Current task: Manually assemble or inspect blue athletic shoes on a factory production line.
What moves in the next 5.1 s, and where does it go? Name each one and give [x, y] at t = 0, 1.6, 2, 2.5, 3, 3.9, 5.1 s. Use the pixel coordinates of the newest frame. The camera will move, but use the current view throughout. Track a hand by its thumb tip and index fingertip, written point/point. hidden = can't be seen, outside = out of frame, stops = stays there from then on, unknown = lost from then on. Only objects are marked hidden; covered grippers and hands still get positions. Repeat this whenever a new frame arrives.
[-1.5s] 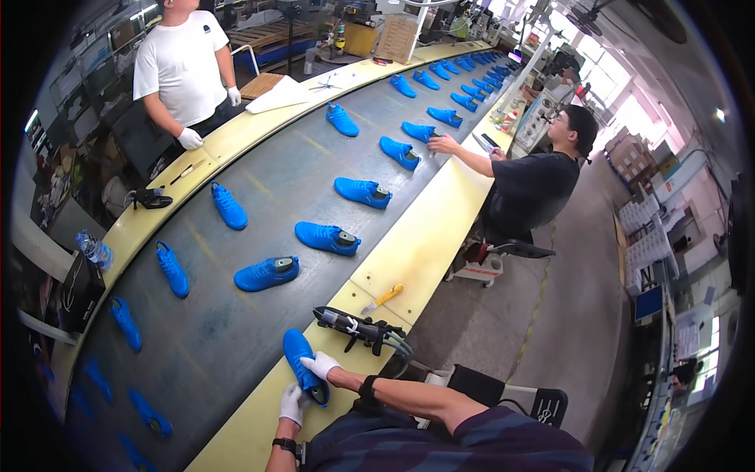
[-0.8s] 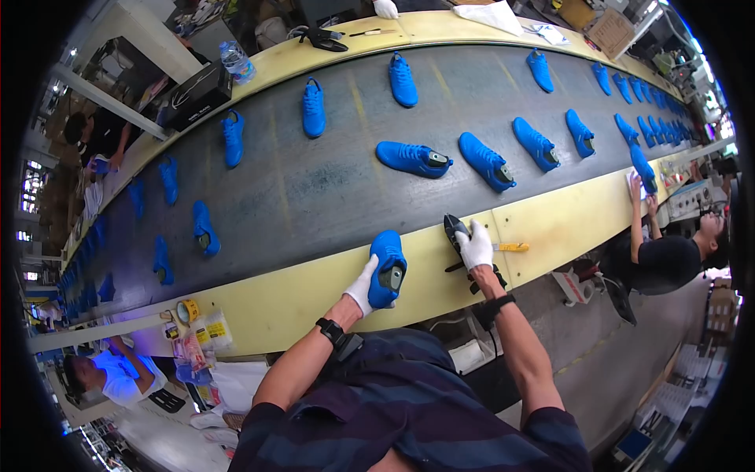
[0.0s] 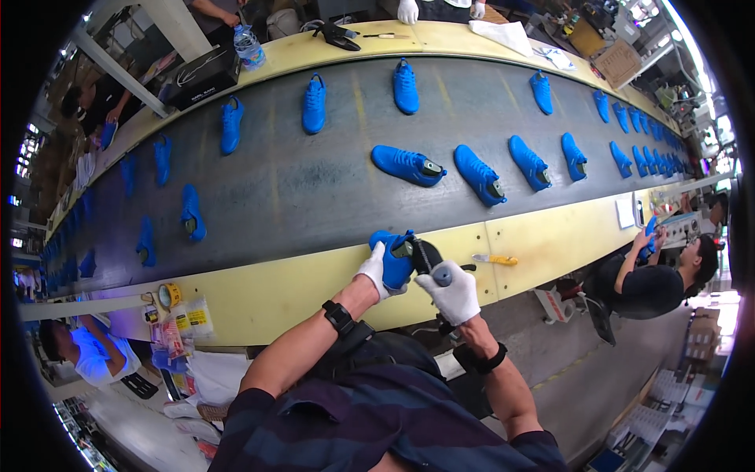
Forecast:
blue athletic shoe: [393, 260] [353, 256] [366, 249] [354, 242] [366, 239] stops
black handheld electric iron tool: [435, 274] [477, 267] stops
left hand: [381, 237]/[406, 247] [356, 279]/[353, 276] [386, 303]/[342, 267] [358, 289]/[348, 264] [353, 303]/[341, 283] [368, 286]/[349, 270] [381, 277]/[356, 255]
right hand: [419, 279]/[436, 278] [366, 280]/[369, 270] [371, 279]/[372, 273] [346, 281]/[348, 274] [355, 278]/[358, 273] [362, 269]/[365, 267] [398, 275]/[395, 276]

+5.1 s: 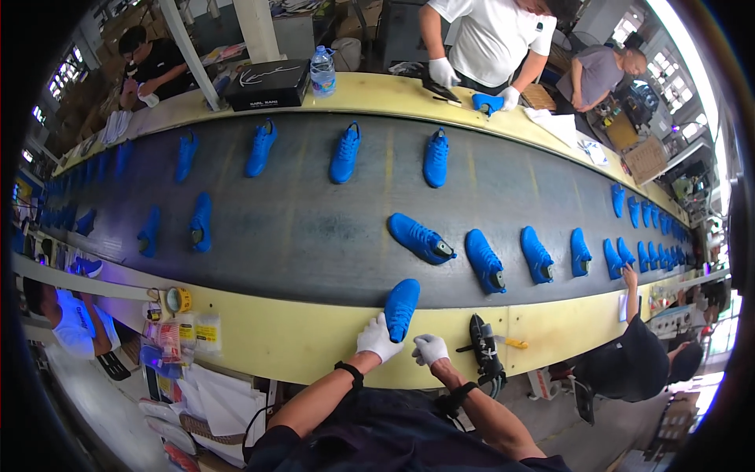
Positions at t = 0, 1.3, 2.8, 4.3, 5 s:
blue athletic shoe: [401, 309] [330, 210] [317, 268] stops
blue athletic shoe: [421, 238] [408, 246] [408, 307] [401, 321] [404, 333]
left hand: [401, 341]/[381, 317] [313, 277]/[296, 260] [383, 342]/[378, 329] [385, 322]/[380, 336] [404, 353]/[401, 338]
right hand: [415, 342]/[411, 342] [409, 254]/[418, 247] [379, 324]/[385, 327] [391, 347]/[390, 343] [479, 320]/[487, 314]

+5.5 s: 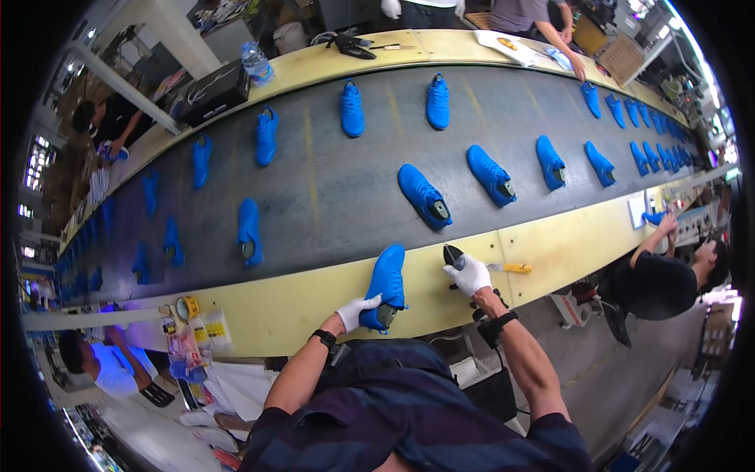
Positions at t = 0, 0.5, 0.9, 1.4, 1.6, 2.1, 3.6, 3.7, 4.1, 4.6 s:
blue athletic shoe: [385, 287] [374, 297] [372, 282] [377, 287] [376, 288] [388, 277] [395, 271] [400, 269] [402, 271] [390, 288]
black handheld electric iron tool: [465, 273] [411, 274] [420, 278] [415, 279] [415, 280] [414, 280] [490, 260] [493, 257] [493, 275] [493, 275]
left hand: [383, 298]/[389, 301] [364, 294]/[377, 298] [357, 275]/[381, 288] [364, 290]/[386, 296] [360, 290]/[383, 294] [381, 313]/[365, 287] [387, 299]/[379, 292] [389, 299]/[380, 291] [372, 280]/[376, 282] [366, 266]/[397, 281]
right hand: [445, 269]/[457, 264] [389, 258]/[404, 260] [407, 282]/[421, 281] [395, 272]/[409, 278] [396, 275]/[410, 280] [396, 278]/[409, 278] [471, 251]/[483, 249] [474, 248]/[483, 242] [389, 271]/[395, 278] [399, 274]/[400, 281]

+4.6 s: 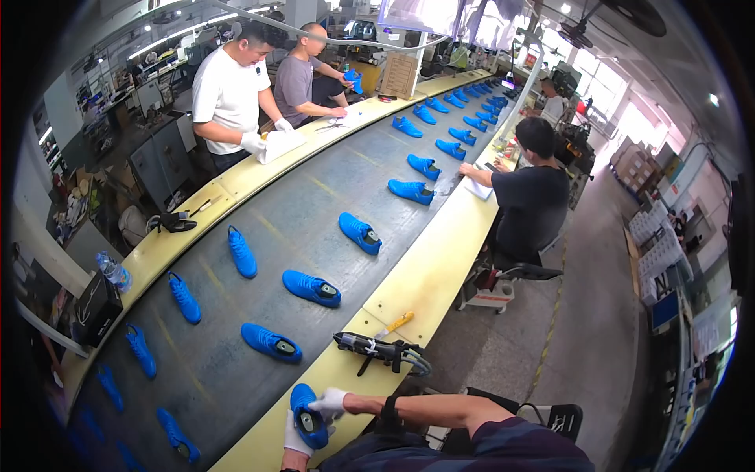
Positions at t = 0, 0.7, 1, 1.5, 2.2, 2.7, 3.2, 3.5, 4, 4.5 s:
blue athletic shoe: [308, 415] [313, 395] [316, 395] [259, 428] [192, 409] stops
blue athletic shoe: [271, 343] [271, 343] [271, 343] [271, 343] [249, 346] [259, 369] [254, 374] [250, 370] [292, 385] [294, 402]
black handheld electric iron tool: [379, 350] [355, 366] [335, 390] [366, 356] [378, 360] stops
left hand: [284, 410]/[316, 405] [301, 382]/[317, 382] [304, 382]/[322, 374] [253, 428]/[270, 419] [242, 441]/[251, 433] [283, 397]/[257, 395] [274, 388]/[248, 388] [259, 376]/[257, 378] [312, 406]/[293, 393] [320, 420]/[301, 416]
right hand: [307, 402]/[317, 405] [345, 380]/[355, 369] [330, 406]/[339, 392] [349, 362]/[357, 350] [273, 368]/[273, 347] [286, 397]/[290, 391] [349, 410]/[352, 405] [379, 408]/[381, 404] [376, 397]/[376, 391] [319, 408]/[314, 401]

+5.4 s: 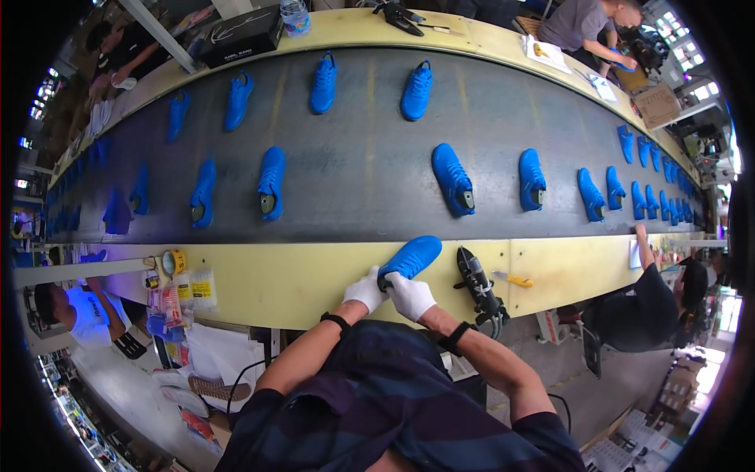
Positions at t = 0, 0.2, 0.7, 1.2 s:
blue athletic shoe: [409, 261] [414, 262] [423, 272] [420, 273]
black handheld electric iron tool: [478, 287] [480, 281] [458, 268] [444, 267]
left hand: [391, 289]/[376, 273] [395, 292]/[383, 262] [396, 287]/[401, 264] [396, 286]/[400, 266]
right hand: [393, 287]/[393, 279] [458, 265]/[465, 255] [441, 269]/[453, 266] [426, 261]/[440, 265]

